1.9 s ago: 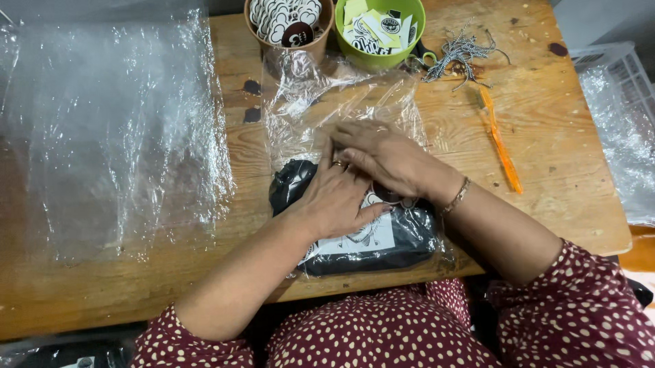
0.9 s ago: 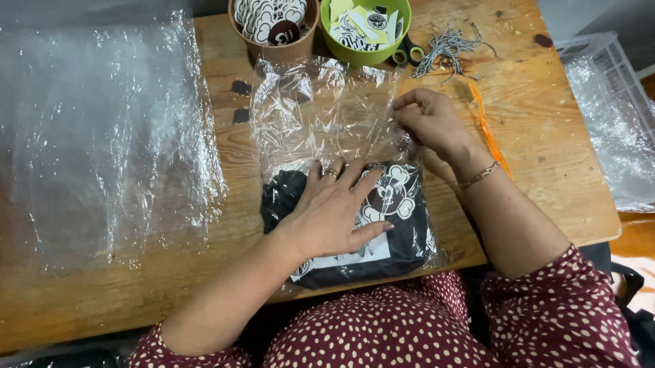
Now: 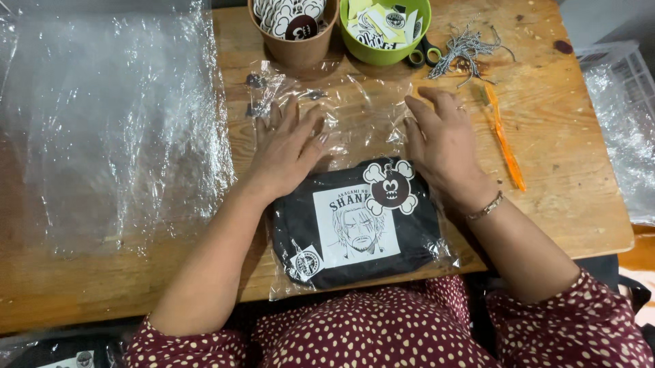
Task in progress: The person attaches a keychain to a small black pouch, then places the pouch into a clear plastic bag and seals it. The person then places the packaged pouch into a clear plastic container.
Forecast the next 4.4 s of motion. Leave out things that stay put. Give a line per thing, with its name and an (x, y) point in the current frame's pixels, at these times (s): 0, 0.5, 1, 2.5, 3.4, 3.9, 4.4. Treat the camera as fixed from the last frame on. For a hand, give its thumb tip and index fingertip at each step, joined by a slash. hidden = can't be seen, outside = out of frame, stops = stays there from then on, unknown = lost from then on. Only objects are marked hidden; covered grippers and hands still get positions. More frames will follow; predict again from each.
black printed pouch in clear plastic bag: (355, 225) (358, 225) (358, 227) (368, 216) (371, 226) (383, 238) (406, 226)
left hand: (325, 139)/(323, 112) (396, 203)/(415, 167) (394, 212)/(415, 175) (280, 153)/(269, 150) (289, 188)/(289, 148) (320, 236)/(300, 158) (287, 246)/(313, 199)
right hand: (407, 118)/(407, 99) (405, 84)/(414, 100) (429, 59)/(436, 52) (458, 138)/(488, 123) (463, 196)/(449, 160) (465, 214)/(455, 194) (494, 152)/(493, 151)

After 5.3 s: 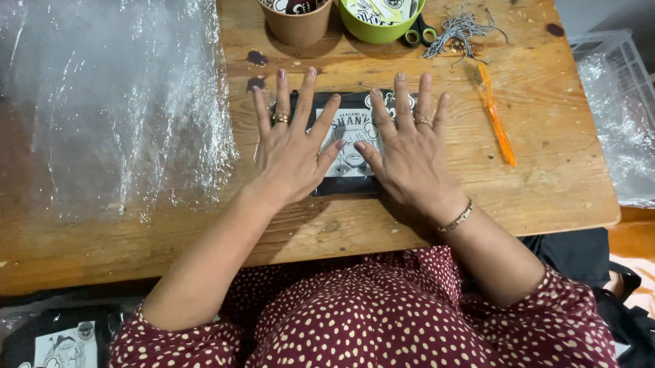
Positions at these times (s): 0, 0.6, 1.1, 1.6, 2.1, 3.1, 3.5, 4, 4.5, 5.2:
black printed pouch in clear plastic bag: (353, 143) (347, 142) (347, 142) (346, 143) (348, 142) (346, 143) (348, 142) (350, 142) (346, 161) (337, 153)
left hand: (342, 138)/(338, 96) (335, 146)/(337, 111) (335, 146)/(337, 113) (336, 147)/(336, 116) (336, 138)/(338, 111) (334, 142)/(335, 105) (337, 130)/(326, 96) (335, 135)/(322, 96) (299, 150)/(285, 152) (359, 183)/(314, 142)
right hand: (353, 139)/(374, 92) (350, 148)/(368, 103) (348, 149)/(369, 104) (348, 146)/(368, 107) (352, 140)/(374, 98) (327, 140)/(347, 96) (345, 133)/(374, 92) (358, 138)/(383, 95) (388, 121)/(383, 94) (368, 95)/(386, 61)

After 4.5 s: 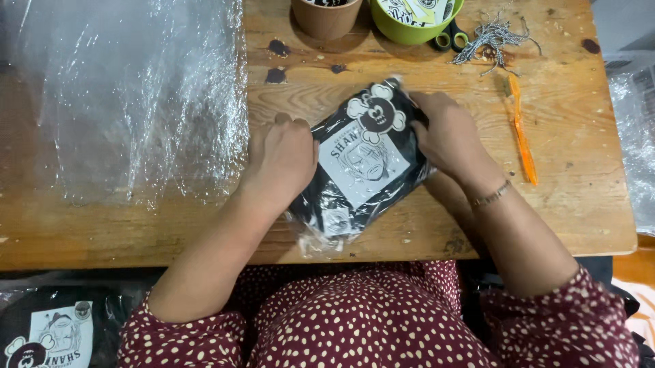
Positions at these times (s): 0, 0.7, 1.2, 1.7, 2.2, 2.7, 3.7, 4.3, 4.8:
black printed pouch in clear plastic bag: (362, 164) (355, 156) (362, 154) (341, 172) (262, 176) (184, 271) (120, 328) (112, 333) (104, 326)
left hand: (316, 149)/(301, 149) (377, 190)/(333, 143) (344, 157)/(317, 112) (319, 146)/(315, 157) (185, 213)/(194, 201) (112, 301)/(135, 277) (102, 335)/(84, 338) (93, 340)/(64, 350) (125, 329)/(84, 338)
right hand: (409, 126)/(407, 98) (395, 99)/(415, 64) (403, 159)/(417, 120) (398, 192)/(408, 163) (377, 211)/(371, 176) (279, 306)/(269, 248) (179, 349)/(155, 323) (172, 366)/(157, 347) (186, 355)/(175, 344)

